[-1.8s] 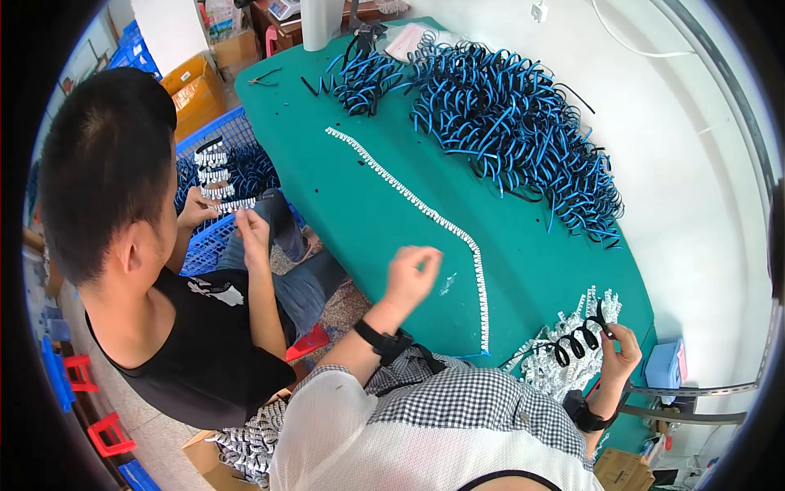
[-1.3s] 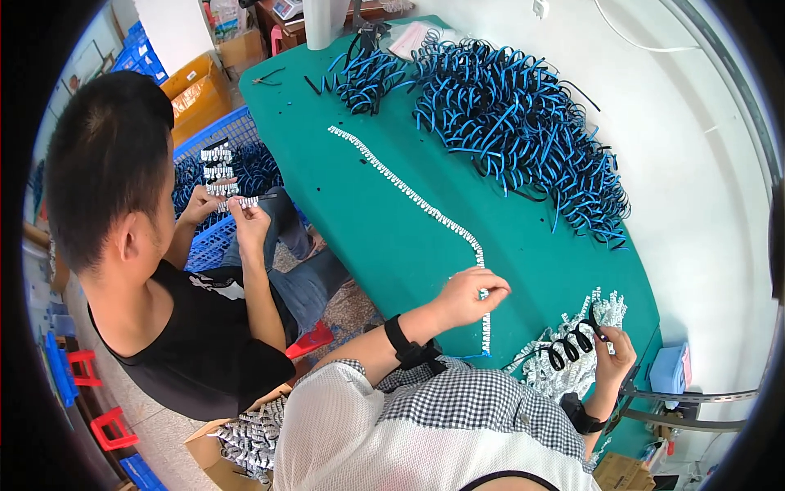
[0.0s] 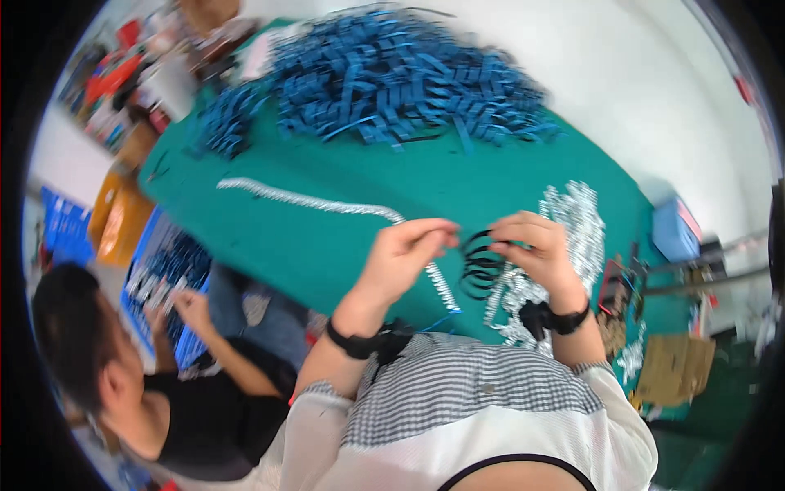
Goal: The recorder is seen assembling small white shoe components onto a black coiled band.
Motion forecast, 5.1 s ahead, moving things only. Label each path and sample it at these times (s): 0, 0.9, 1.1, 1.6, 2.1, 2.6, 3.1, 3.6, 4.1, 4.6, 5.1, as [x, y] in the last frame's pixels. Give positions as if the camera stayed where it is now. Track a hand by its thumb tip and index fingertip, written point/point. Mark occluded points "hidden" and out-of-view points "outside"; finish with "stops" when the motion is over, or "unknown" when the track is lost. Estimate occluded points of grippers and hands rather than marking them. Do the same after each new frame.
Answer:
black coiled band: [482, 264] [507, 270] [513, 295] [465, 258] [428, 263] [437, 236] [482, 231] [491, 220] [493, 216] [473, 204] [483, 213]
silver rhinestone trim strip: hidden [518, 312] [518, 312] [518, 312] [503, 296] [589, 310] [626, 314] [665, 318] [675, 296] [697, 290] [756, 339]
left hand: [445, 234]/[456, 227] [474, 260]/[481, 250] [471, 261]/[478, 253] [438, 258]/[443, 255] [388, 243]/[395, 234] [408, 226]/[412, 216] [457, 226]/[463, 221] [469, 214]/[475, 208] [470, 210]/[476, 205] [452, 200]/[458, 196] [460, 202]/[466, 198]
right hand: [498, 248]/[499, 235] [516, 270]/[521, 222] [538, 269]/[534, 208] [529, 297]/[524, 293] [476, 322]/[479, 315] [566, 293]/[562, 279] [582, 296]/[590, 262] [591, 300]/[610, 264] [621, 274]/[620, 250] [661, 255]/[660, 247] [694, 269]/[681, 255]

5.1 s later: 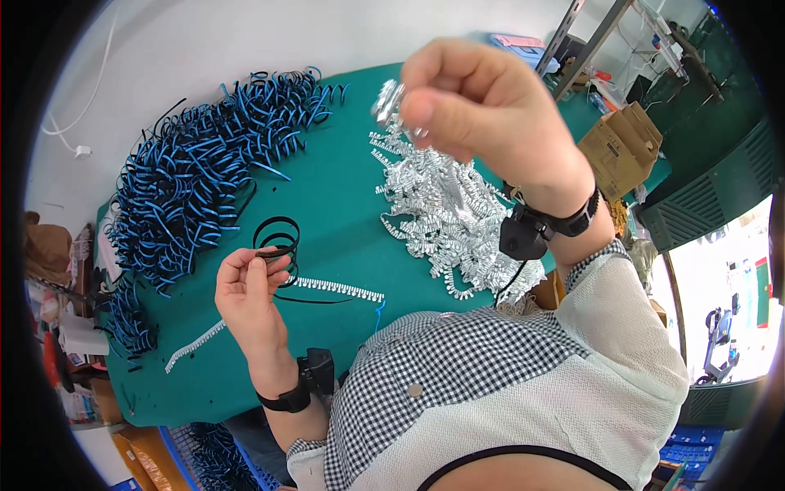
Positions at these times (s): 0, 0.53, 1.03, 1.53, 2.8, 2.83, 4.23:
black coiled band: [276, 245] [294, 233] [276, 231] [269, 234] [281, 255] [281, 254] [307, 274]
silver rhinestone trim strip: [395, 110] [272, 294] [244, 283] [244, 282] [237, 304] [240, 302] [292, 295]
left hand: [252, 258]/[254, 251] [271, 262]/[270, 248] [270, 267]/[269, 250] [277, 279]/[270, 255] [253, 280]/[254, 266] [253, 280]/[254, 265] [235, 294]/[249, 277]
right hand: [413, 107]/[402, 109] [315, 281]/[315, 273] [299, 264]/[304, 250] [293, 259]/[304, 247] [334, 268]/[328, 240] [335, 269]/[329, 242] [338, 270]/[320, 247]

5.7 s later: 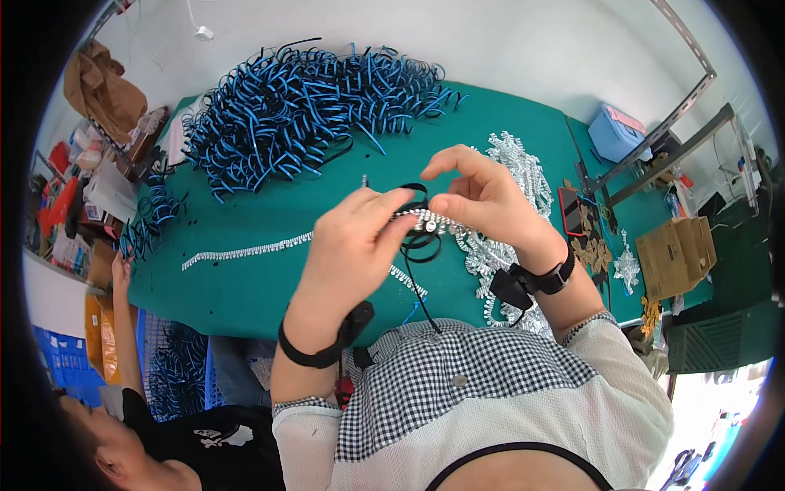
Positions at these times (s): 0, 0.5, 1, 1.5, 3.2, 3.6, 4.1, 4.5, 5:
black coiled band: [420, 236] [361, 193] [379, 188] [418, 238] [460, 268] [454, 287] [418, 250] [401, 246] [423, 253]
silver rhinestone trim strip: [432, 222] [382, 212] [420, 205] [436, 224] [434, 235] [442, 240] [415, 225] [419, 234] [436, 243]
left hand: [405, 219]/[407, 195] [336, 192]/[335, 179] [334, 204]/[336, 178] [362, 253]/[360, 225] [402, 206]/[412, 191] [425, 231]/[422, 234] [396, 230]/[401, 209] [375, 238]/[379, 218] [384, 265]/[390, 234]
right hand: [433, 206]/[432, 191] [427, 236]/[418, 229] [502, 217]/[504, 198] [519, 205]/[519, 197] [467, 223]/[462, 224] [476, 233]/[471, 233] [439, 228]/[432, 210] [476, 259]/[471, 244] [514, 241]/[513, 232]

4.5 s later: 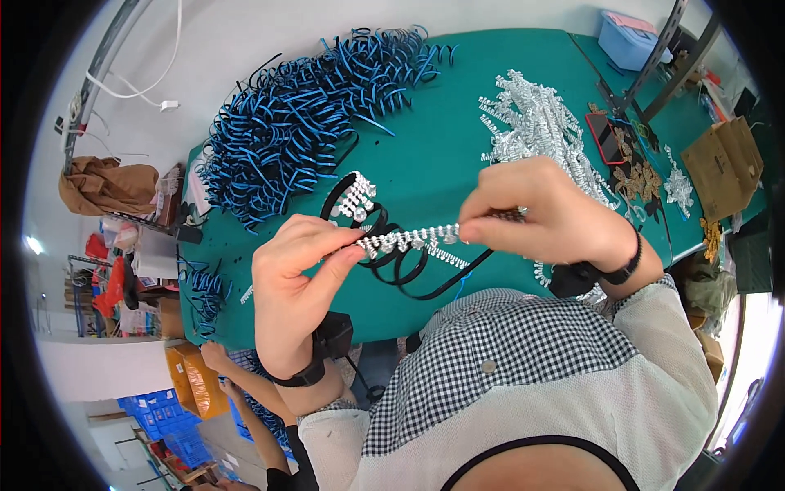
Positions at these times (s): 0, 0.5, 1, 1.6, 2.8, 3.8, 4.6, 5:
black coiled band: [390, 255] [407, 262] [415, 247] [434, 269] [434, 221] [359, 306] [395, 296] [396, 300]
silver rhinestone trim strip: [402, 239] [408, 255] [422, 247] [418, 247] [404, 182] [356, 274] [392, 290] [388, 289]
left hand: [361, 255]/[358, 235] [369, 285]/[362, 257] [380, 275]/[368, 250] [388, 256]/[356, 261] [373, 219]/[367, 198] [343, 293]/[339, 280] [377, 311]/[372, 296] [382, 335]/[370, 301]
right hand: [471, 252]/[467, 232] [499, 230]/[499, 217] [509, 238]/[509, 224] [482, 217]/[465, 206] [424, 198]/[425, 192] [404, 274]/[405, 266] [455, 260]/[452, 253] [434, 264]/[424, 258]

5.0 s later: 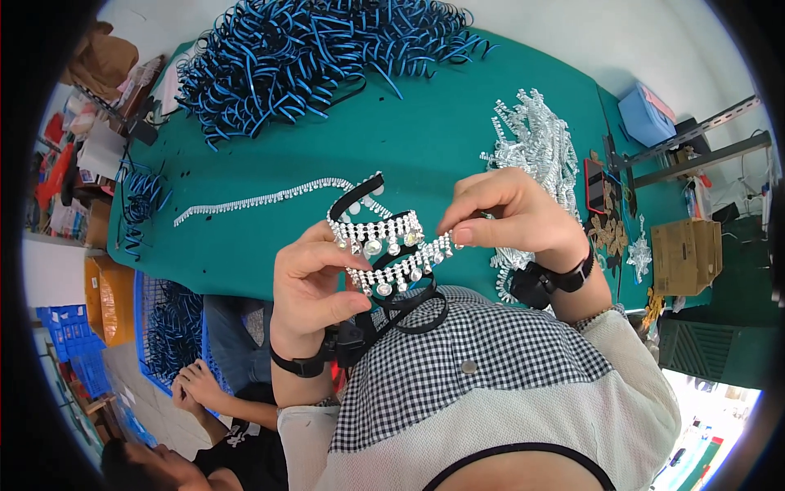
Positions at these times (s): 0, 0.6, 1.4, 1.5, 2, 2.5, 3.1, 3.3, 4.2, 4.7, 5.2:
black coiled band: [399, 270] [391, 256] [402, 256] [406, 257] [386, 252] [412, 254] [414, 247] [427, 256] [402, 230] [453, 227] [479, 231]
silver rhinestone trim strip: [392, 254] [379, 226] [384, 214] [382, 220] [389, 240] [409, 242] [421, 227] [424, 224] [405, 196] [446, 177] [461, 187]
left hand: [371, 309]/[365, 263] [340, 256]/[360, 217] [387, 246]/[388, 219] [385, 252]/[388, 229] [370, 248]/[375, 234] [388, 268]/[390, 253] [389, 262]/[384, 242] [394, 271]/[387, 245] [355, 192]/[389, 176] [426, 229]/[434, 204] [452, 244]/[457, 226]
right hand: [456, 241]/[444, 231] [425, 232]/[408, 221] [406, 234]/[409, 224] [408, 233]/[413, 224] [459, 252]/[461, 245] [491, 227]/[489, 222] [514, 258]/[516, 253] [512, 243]/[511, 238] [473, 234]/[457, 229] [466, 216]/[466, 211] [503, 231]/[505, 220]

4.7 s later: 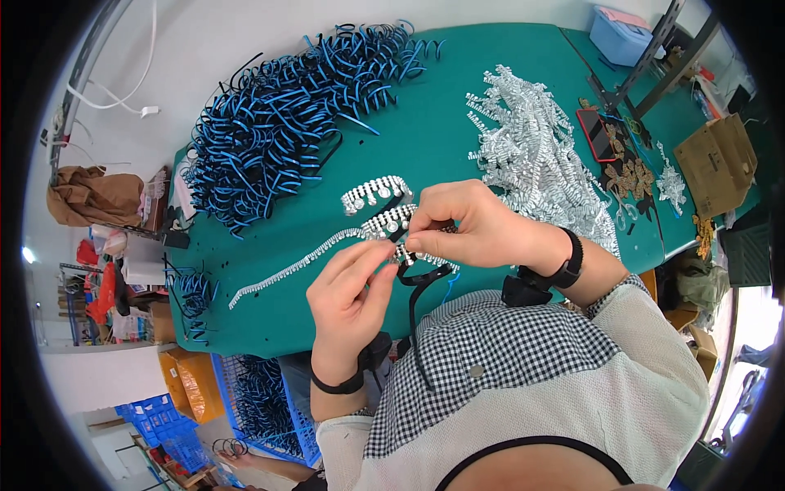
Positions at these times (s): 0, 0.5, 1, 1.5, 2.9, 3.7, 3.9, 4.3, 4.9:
black coiled band: [411, 260] [427, 258] [428, 266] [423, 266] [447, 169] [409, 251] [395, 256] [440, 267] [424, 274]
silver rhinestone trim strip: [389, 221] [396, 228] [398, 237] [399, 222] [440, 119] [369, 218] [336, 209] [404, 215] [426, 244]
left hand: [390, 268]/[387, 247] [413, 275]/[412, 259] [412, 281]/[409, 264] [408, 264]/[395, 257] [423, 137]/[419, 143] [395, 284]/[361, 257] [352, 283]/[317, 254] [385, 317]/[350, 273] [411, 311]/[375, 281]
right hand: [415, 248]/[419, 241] [444, 254]/[443, 243] [453, 255]/[450, 246] [445, 249]/[446, 234] [581, 209]/[580, 207] [492, 258]/[465, 250] [518, 239]/[505, 225] [567, 222]/[548, 234] [595, 252]/[590, 233]

